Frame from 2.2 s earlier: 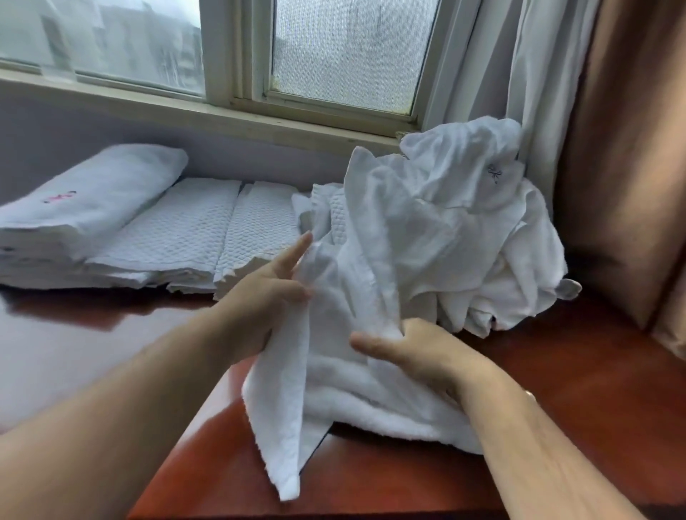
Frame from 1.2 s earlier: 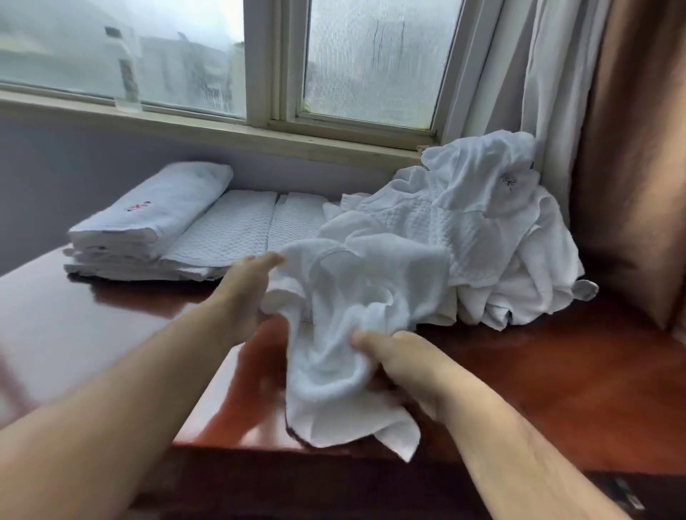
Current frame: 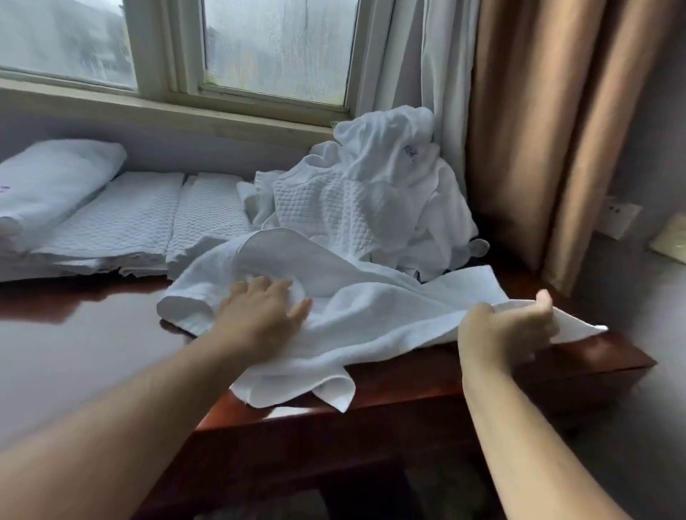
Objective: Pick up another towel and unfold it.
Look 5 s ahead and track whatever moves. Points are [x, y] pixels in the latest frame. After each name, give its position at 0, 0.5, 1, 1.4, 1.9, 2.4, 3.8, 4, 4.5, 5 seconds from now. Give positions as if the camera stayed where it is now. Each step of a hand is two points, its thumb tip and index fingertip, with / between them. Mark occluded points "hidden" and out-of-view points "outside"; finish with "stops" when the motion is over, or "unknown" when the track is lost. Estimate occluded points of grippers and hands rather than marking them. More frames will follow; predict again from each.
white towel with red flower emblem: [348, 316] [374, 321] [357, 317] [293, 352] [290, 357] [248, 362] [298, 368] [285, 371] [295, 374] [312, 376]
left hand: [308, 297]/[289, 278] [196, 306]/[165, 309] [226, 272]/[233, 272] [96, 298]/[84, 279] [220, 328]/[211, 297] [165, 318]/[130, 309] [331, 313]/[319, 281] [322, 316]/[311, 285] [333, 308]/[324, 298] [341, 332]/[319, 326]
right hand: [491, 313]/[538, 297] [282, 303]/[281, 312] [289, 298]/[290, 318] [248, 309]/[258, 297] [322, 291]/[345, 302] [232, 316]/[256, 293] [425, 270]/[417, 273] [419, 259]/[411, 263] [439, 272]/[431, 271] [484, 294]/[500, 260]

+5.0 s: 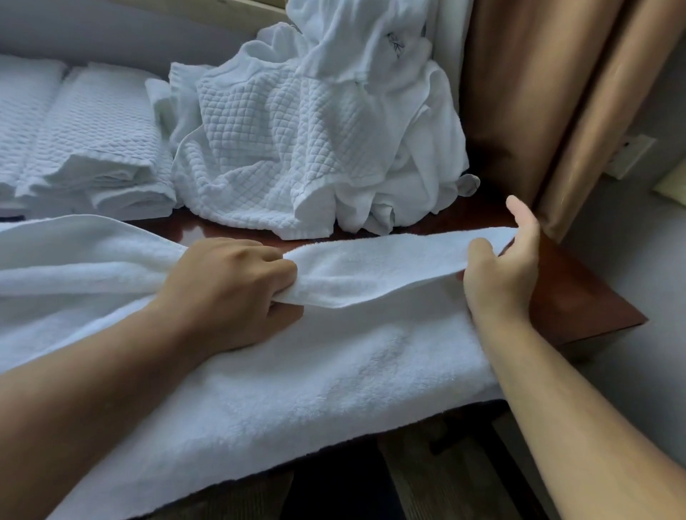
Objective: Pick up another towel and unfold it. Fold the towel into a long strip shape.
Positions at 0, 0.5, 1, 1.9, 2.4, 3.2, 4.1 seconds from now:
white towel with red flower emblem: [252, 359] [255, 368] [255, 370] [247, 348] [184, 367] [142, 374] [83, 446]
left hand: [291, 302]/[258, 295] [307, 310]/[296, 298] [300, 320]/[280, 315] [293, 274]/[294, 227] outside outside outside
right hand: [480, 246]/[506, 202] [493, 267]/[486, 246] [493, 235]/[482, 231] [403, 227]/[409, 256] [95, 282]/[142, 250] [74, 265]/[120, 244] outside/[71, 371]

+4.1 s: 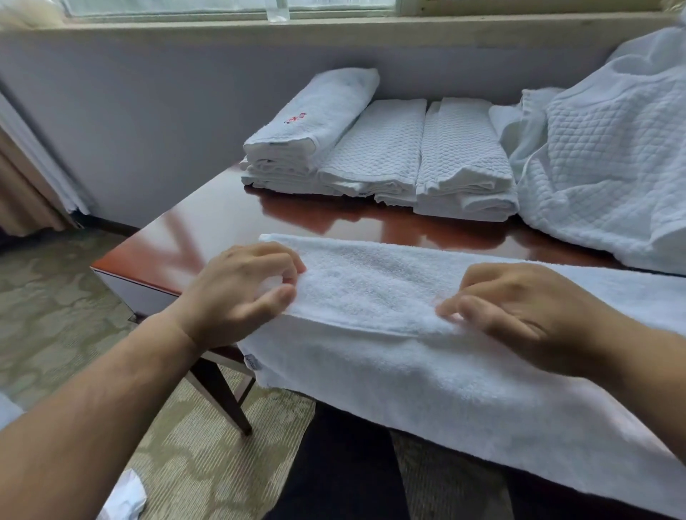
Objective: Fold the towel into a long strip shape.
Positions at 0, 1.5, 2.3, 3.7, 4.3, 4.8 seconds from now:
white towel with red flower emblem: [493, 375] [524, 345] [497, 349] [500, 338] [504, 327] [600, 314]
left hand: [294, 282]/[293, 288] [589, 304]/[572, 287] [639, 332]/[625, 331] [670, 469]/outside outside outside
right hand: [455, 297]/[460, 320] outside outside outside outside outside

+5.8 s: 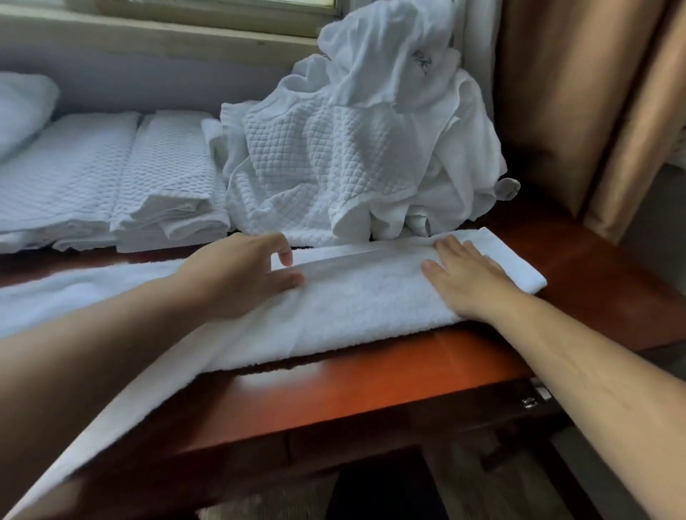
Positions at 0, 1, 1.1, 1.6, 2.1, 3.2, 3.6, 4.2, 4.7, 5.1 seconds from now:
white towel with red flower emblem: [247, 327] [177, 319] [167, 326] [159, 325] [186, 320] [241, 310] [247, 299] [243, 301] [220, 305] [217, 305]
left hand: [304, 274]/[288, 260] outside outside outside outside [126, 292]/[120, 249] [137, 288]/[137, 249] [139, 257]/[125, 259] [90, 296]/[107, 259] [93, 301]/[110, 258]
right hand: [429, 258]/[439, 244] outside/[3, 332] [15, 264]/[45, 279] [24, 250]/[61, 253] [58, 283]/[94, 293] [233, 256]/[254, 278] [235, 246]/[248, 261] [236, 257]/[248, 260] [128, 350]/[125, 293] [192, 305]/[199, 264]

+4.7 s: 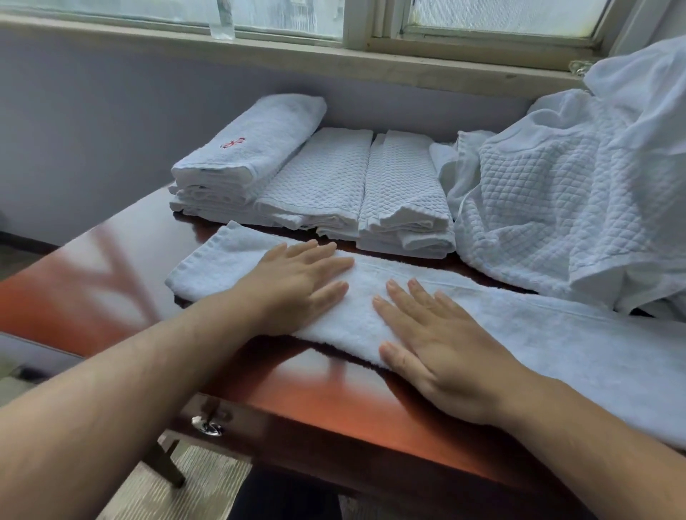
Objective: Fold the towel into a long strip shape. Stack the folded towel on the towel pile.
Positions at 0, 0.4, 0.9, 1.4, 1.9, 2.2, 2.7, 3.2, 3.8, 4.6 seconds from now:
white towel with red flower emblem: [450, 327] [440, 324] [486, 337] [433, 325] [440, 338] [442, 346] [383, 317] [325, 300] [299, 306] [320, 318]
left hand: [344, 283]/[353, 254] [341, 286]/[354, 253] [464, 322]/[458, 283] [551, 354]/[537, 301] [556, 373]/[540, 309] [561, 297]/[539, 307] [313, 275]/[306, 286] [225, 227]/[222, 244] [200, 236]/[193, 210] [281, 279]/[290, 250]
right hand: [384, 343]/[373, 288] [439, 321]/[427, 279] [555, 336]/[539, 317] outside outside outside [358, 328]/[341, 308] [305, 292]/[292, 298] [300, 285]/[297, 300] [415, 305]/[423, 285]

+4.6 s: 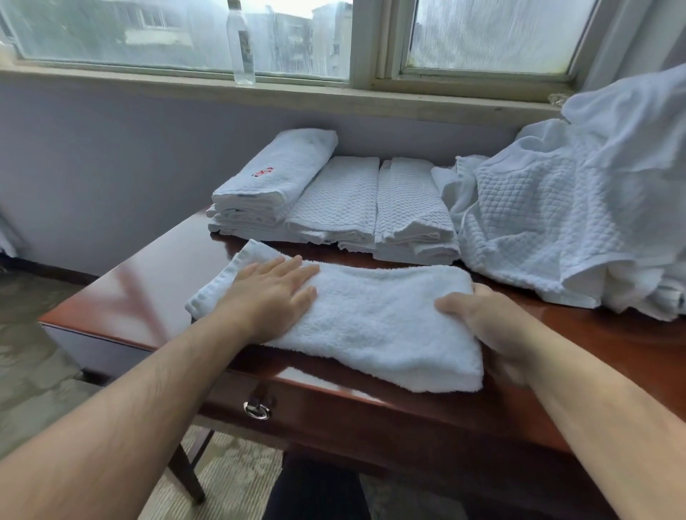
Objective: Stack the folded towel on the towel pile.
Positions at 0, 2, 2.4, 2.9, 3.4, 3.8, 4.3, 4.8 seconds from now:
white towel with red flower emblem: [348, 316] [380, 258] [373, 265] [352, 180] [345, 184] [343, 185] [346, 190] [347, 194]
left hand: [314, 284]/[318, 261] [338, 245]/[371, 243] [348, 256]/[358, 246] [317, 188]/[328, 184] [313, 187]/[317, 201] [315, 196]/[318, 212] [319, 194]/[310, 216] [334, 198]/[326, 182]
right hand: [430, 300]/[435, 286] [424, 178]/[394, 184] [387, 189]/[376, 200] [382, 121]/[376, 125] [373, 163]/[373, 166] [362, 159]/[360, 159] [365, 157]/[374, 150] [342, 167]/[355, 156]

